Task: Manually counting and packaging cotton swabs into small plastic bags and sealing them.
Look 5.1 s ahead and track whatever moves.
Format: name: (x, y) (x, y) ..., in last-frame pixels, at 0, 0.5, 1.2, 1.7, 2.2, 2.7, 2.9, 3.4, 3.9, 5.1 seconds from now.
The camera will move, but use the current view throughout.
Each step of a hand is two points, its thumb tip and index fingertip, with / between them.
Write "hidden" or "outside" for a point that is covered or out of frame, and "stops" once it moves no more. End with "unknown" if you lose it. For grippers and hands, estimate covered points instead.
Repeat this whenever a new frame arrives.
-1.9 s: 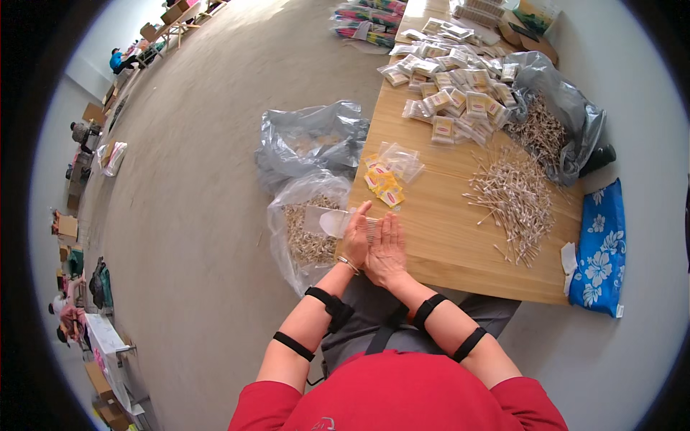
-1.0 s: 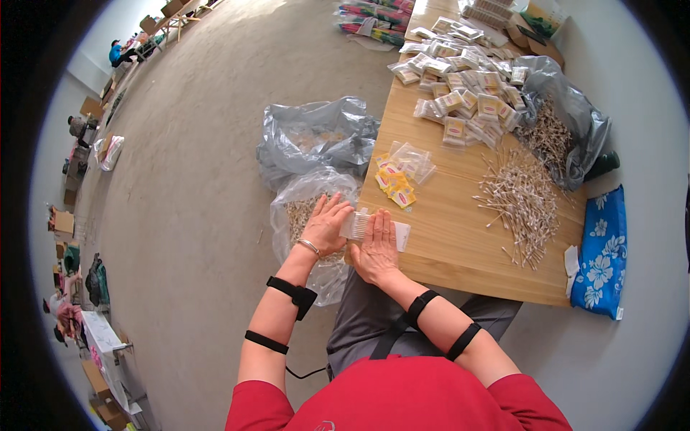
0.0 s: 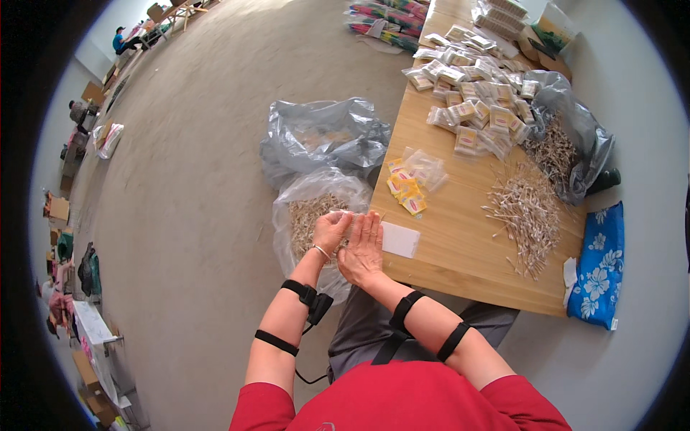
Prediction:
small clear plastic bag: (344, 221) (358, 229) stops
yellow paper label: hidden (416, 204) (392, 224) (376, 226) (375, 225) (375, 227) (373, 230) (363, 231) (357, 228) hidden
bunch of cotton swabs: (347, 227) (358, 229) (361, 228) (359, 228) (360, 228) (359, 228) (358, 228) (357, 229) (357, 229) hidden
left hand: (352, 216)/(354, 216) (347, 213)/(350, 216) (351, 210)/(352, 213) (351, 212)/(353, 216) (353, 213)/(355, 217) (354, 214)/(354, 218) (352, 213)/(354, 217) (353, 213)/(354, 217) (351, 212)/(353, 216) (352, 207)/(341, 187)
right hand: (342, 248)/(365, 214) (412, 208)/(427, 197) (396, 225)/(391, 211) (380, 230)/(383, 203) (377, 232)/(379, 188) (380, 226)/(390, 193) (379, 229)/(388, 198) (378, 224)/(383, 199) (369, 226)/(374, 227) (478, 247)/(494, 240)

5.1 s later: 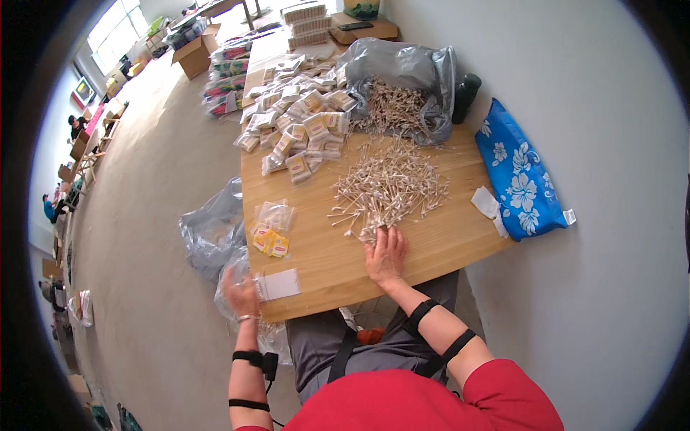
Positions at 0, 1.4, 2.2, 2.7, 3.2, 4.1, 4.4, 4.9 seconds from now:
bunch of cotton swabs: (377, 230) (382, 236) (378, 236) (376, 236) (361, 221) (335, 253) (342, 252) (345, 253)
left hand: (248, 277)/(232, 267) (330, 253)/(329, 244) (330, 256)/(326, 246) (323, 259)/(320, 253) (331, 267)/(336, 261) (331, 266)/(324, 249) (331, 259)/(328, 249) (335, 262)/(334, 258)
right hand: (369, 245)/(380, 229) (382, 244)/(386, 236) (382, 241)/(385, 235) (384, 241)/(387, 235) (364, 227)/(366, 222) (348, 249)/(341, 241) (356, 248)/(354, 245) (356, 231)/(355, 229)

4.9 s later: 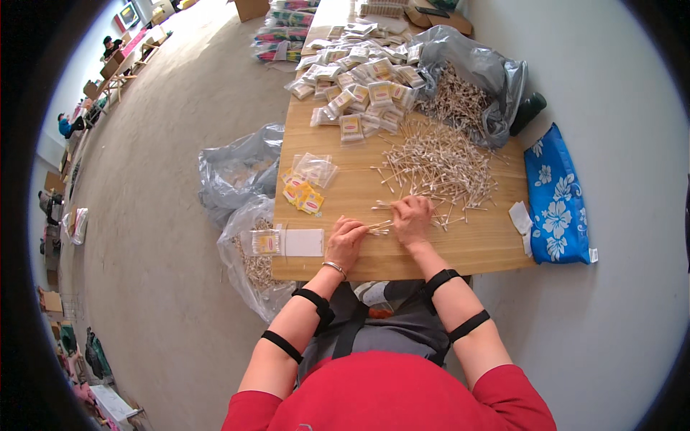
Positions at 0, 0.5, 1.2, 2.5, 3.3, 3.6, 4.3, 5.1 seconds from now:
bunch of cotton swabs: (377, 227) (370, 226) (367, 227) (351, 232) (360, 235) (352, 237) (357, 236) (348, 238)
left hand: (366, 234)/(366, 229) (367, 238)/(359, 213) (360, 232)/(357, 217) (336, 223)/(337, 208) (342, 227)/(341, 210) (328, 212)/(328, 198) (339, 219)/(342, 206) (326, 218)/(337, 205)
right hand: (395, 209)/(393, 206) (389, 220)/(385, 211) (383, 218)/(378, 208) (351, 262)/(358, 228) (368, 239)/(375, 209) (365, 227)/(366, 201) (368, 219)/(367, 203) (346, 258)/(358, 221)

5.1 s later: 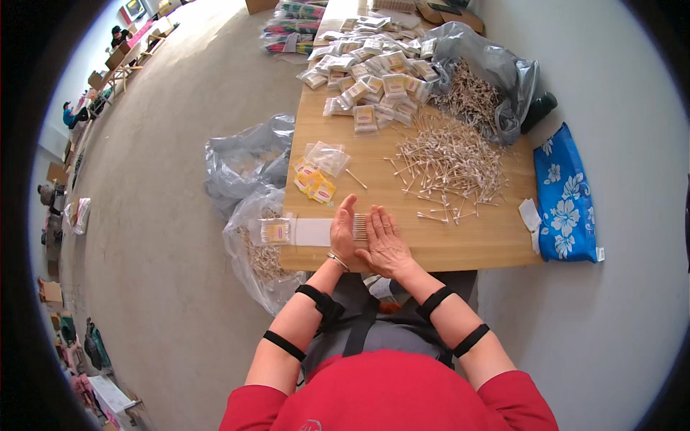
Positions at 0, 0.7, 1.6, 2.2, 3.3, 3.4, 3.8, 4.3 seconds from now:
left hand: (341, 207)/(351, 194) (346, 205)/(354, 193) (345, 208)/(350, 197) (375, 262)/(368, 233) (376, 252)/(366, 226) (377, 250)/(366, 224) (374, 247)/(366, 222) (370, 243)/(365, 216)
right hand: (359, 248)/(372, 211) (383, 212)/(391, 191) (360, 250)/(377, 209) (363, 250)/(377, 209) stops

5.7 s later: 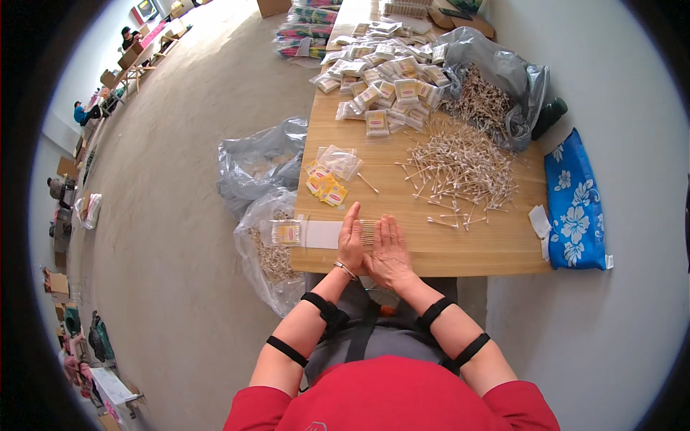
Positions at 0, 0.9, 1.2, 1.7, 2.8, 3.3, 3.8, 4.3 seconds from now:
small clear plastic bag: (284, 233) (284, 233) (284, 233) (284, 233) (281, 232) (296, 234) stops
bunch of cotton swabs: (368, 234) (336, 232) (333, 234) (324, 233) (316, 233) (308, 234) (305, 233) (301, 234)
left hand: (358, 220)/(357, 204) (321, 216)/(327, 202) (315, 215)/(324, 203) (309, 217)/(319, 205) (296, 221)/(291, 208) (283, 218)/(285, 227) (283, 215)/(291, 228) (278, 215)/(288, 221)
right hand: (362, 256)/(380, 221) (333, 250)/(350, 217) (330, 255)/(347, 221) (322, 252)/(337, 221) (322, 255)/(337, 219) (313, 258)/(329, 221) (302, 257)/(319, 222) (315, 225)/(330, 201)

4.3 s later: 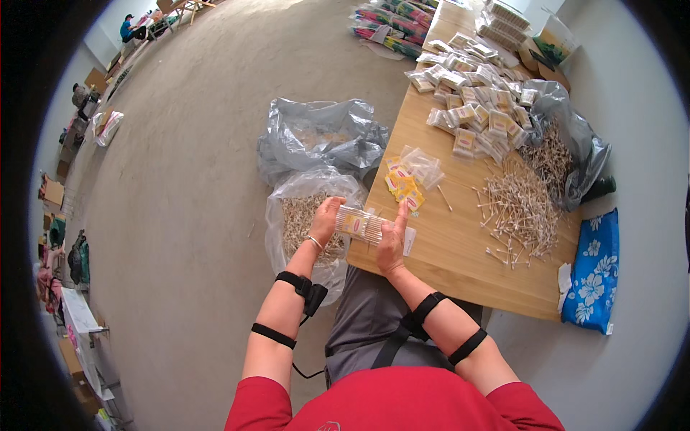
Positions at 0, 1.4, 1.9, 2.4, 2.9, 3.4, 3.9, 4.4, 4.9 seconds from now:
bunch of cotton swabs: (370, 227) (357, 220) stops
single cotton swab: (444, 198) (444, 215) (465, 254) (462, 254) (464, 257) (466, 257) (466, 257) hidden hidden
bunch of cotton swabs: hidden hidden hidden (493, 202) (481, 235) (477, 245) (492, 252) (454, 248) (458, 252)
left hand: (339, 197)/(345, 205) (412, 225)/(416, 207) (449, 251)/(450, 247) (447, 252)/(448, 248) (449, 254)/(451, 250) (450, 254)/(451, 250) (452, 254)/(452, 251) (451, 254)/(454, 245) (451, 256)/(457, 242)
right hand: (385, 223)/(402, 202) (449, 222)/(453, 221) (498, 248)/(508, 241) (489, 187)/(500, 172) (489, 222)/(495, 204) (480, 255)/(487, 241) (488, 255)/(495, 246) (463, 250)/(461, 244) (470, 234)/(472, 232)

